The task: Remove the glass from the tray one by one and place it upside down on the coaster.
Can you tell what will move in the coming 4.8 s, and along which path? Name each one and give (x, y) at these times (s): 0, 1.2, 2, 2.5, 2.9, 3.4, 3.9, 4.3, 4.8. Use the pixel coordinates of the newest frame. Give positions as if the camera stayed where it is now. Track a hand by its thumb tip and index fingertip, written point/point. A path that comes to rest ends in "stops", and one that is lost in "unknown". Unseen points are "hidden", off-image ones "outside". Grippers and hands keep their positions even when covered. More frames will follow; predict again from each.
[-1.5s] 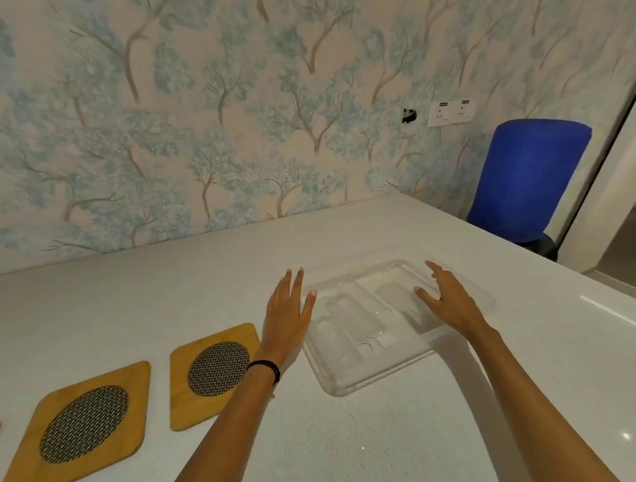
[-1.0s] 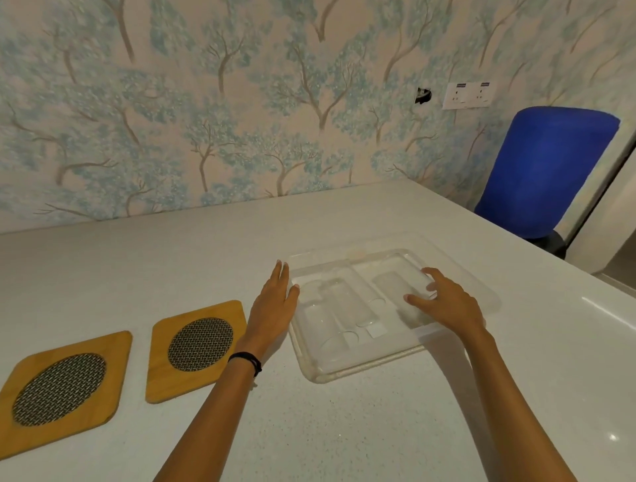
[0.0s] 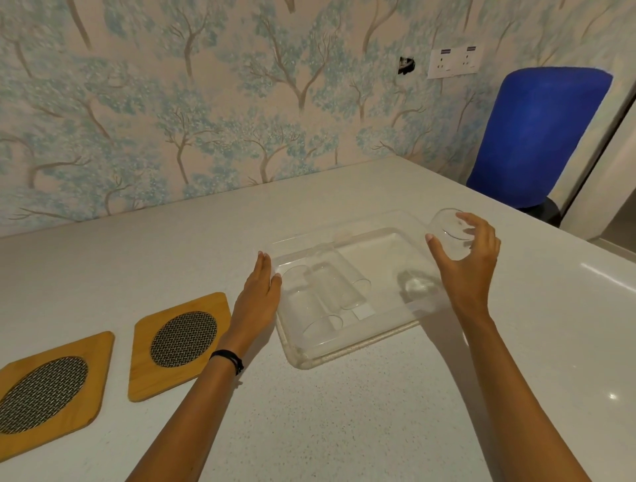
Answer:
clear drinking glass: (335, 286) (335, 286) (335, 286) (352, 282) (357, 277) (370, 238) (369, 257) (369, 260) (374, 258)
right hand: (428, 233)/(458, 212) (426, 238)/(434, 222) (353, 272)/(356, 272) (340, 283)/(353, 237) (345, 279)/(362, 240) (364, 241)/(383, 223) (352, 268)/(382, 221) (353, 274)/(381, 223) (360, 268)/(392, 218)

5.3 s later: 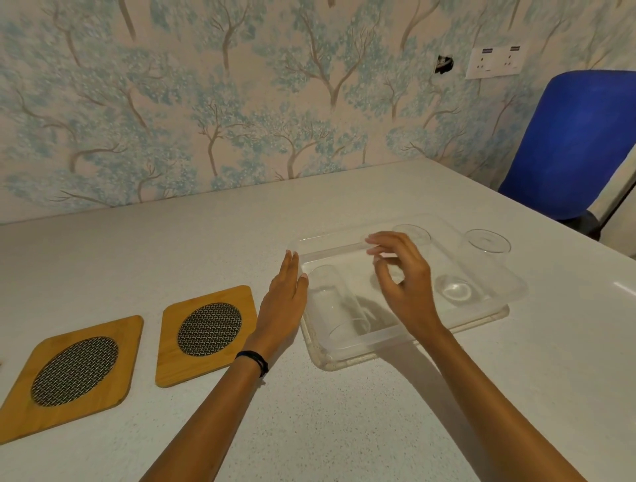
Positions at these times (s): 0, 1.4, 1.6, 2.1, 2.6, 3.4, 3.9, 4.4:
clear drinking glass: (336, 310) (339, 291) (346, 276) (346, 274) (347, 271) (347, 271) (342, 259) (272, 248)
left hand: (303, 273)/(293, 250) (303, 273)/(295, 249) (304, 273)/(295, 249) (304, 273)/(296, 248) (305, 273)/(295, 250) (269, 298)/(264, 272) (182, 342)/(176, 315) (175, 357)/(164, 326)
right hand: (379, 257)/(367, 241) (321, 272)/(338, 243) (332, 260)/(355, 229) (330, 266)/(358, 224) (332, 270)/(355, 225) (328, 269)/(347, 227) (320, 255)/(347, 210) (247, 245)/(275, 192)

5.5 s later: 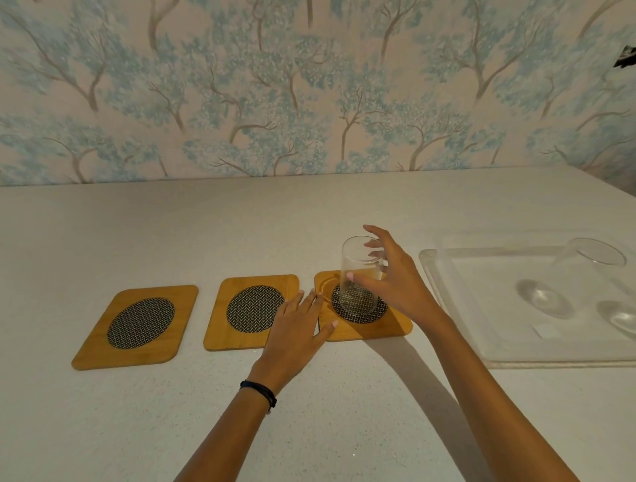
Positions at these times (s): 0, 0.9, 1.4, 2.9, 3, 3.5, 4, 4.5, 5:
clear drinking glass: (578, 275) (578, 275) (578, 275) (552, 249) (540, 246) (481, 259) (415, 276) (327, 282) (260, 283)
left hand: (335, 318)/(322, 288) (395, 315)/(400, 299) (487, 303)/(469, 274) (477, 325)/(461, 288) (467, 329)/(453, 292) (399, 343)/(393, 316) (329, 346)/(328, 319) (240, 340)/(237, 312) (226, 341)/(218, 315)
right hand: (344, 274)/(363, 226) (496, 246)/(497, 214) (576, 249)/(586, 221) (544, 235)/(570, 199) (533, 233)/(556, 197) (473, 248)/(489, 205) (405, 268)/(411, 218) (310, 277)/(312, 226) (242, 280)/(244, 238)

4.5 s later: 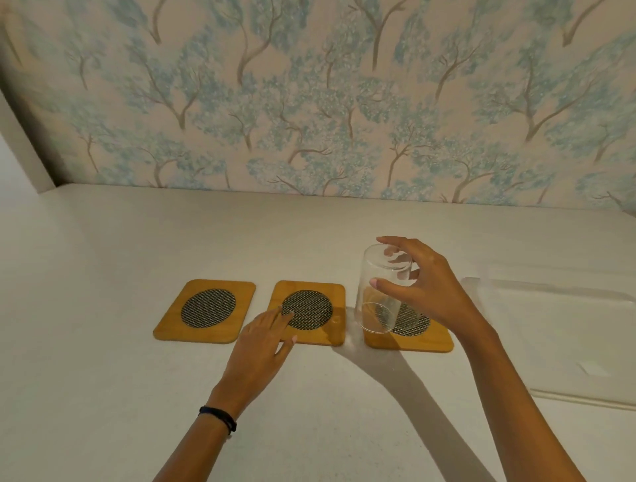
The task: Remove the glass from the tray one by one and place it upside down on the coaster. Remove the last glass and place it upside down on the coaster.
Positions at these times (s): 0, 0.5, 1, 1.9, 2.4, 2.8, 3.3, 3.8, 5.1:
clear drinking glass: outside outside outside outside outside outside outside outside (631, 308)
clear drinking glass: (383, 288) (318, 284) (308, 286) stops
left hand: (294, 333)/(292, 309) (282, 333)/(275, 309) (284, 335)/(277, 312) (283, 333)/(282, 327) (362, 334)/(368, 331) (457, 338)/(463, 336) (547, 349)/(546, 323) (553, 352)/(540, 327) (529, 357)/(523, 326)
right hand: (371, 280)/(377, 237) (307, 278)/(312, 243) (294, 280)/(300, 248) (322, 286)/(317, 259) (399, 257)/(387, 238) (499, 259)/(486, 241) outside outside (615, 293)/outside

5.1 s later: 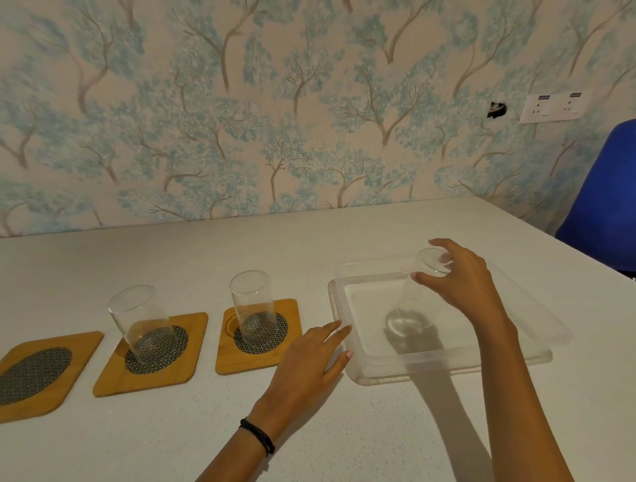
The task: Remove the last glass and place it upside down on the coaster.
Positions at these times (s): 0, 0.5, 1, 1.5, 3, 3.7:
clear drinking glass: (423, 286) (348, 292) (258, 316) (151, 343) outside outside
left hand: (351, 350)/(351, 320) (287, 363)/(293, 343) (206, 386)/(216, 360) (100, 396)/(114, 375) (4, 411)/outside (6, 412)/outside
right hand: (410, 275)/(428, 243) (334, 280)/(348, 241) (249, 304)/(262, 259) (147, 336)/(161, 284) outside outside

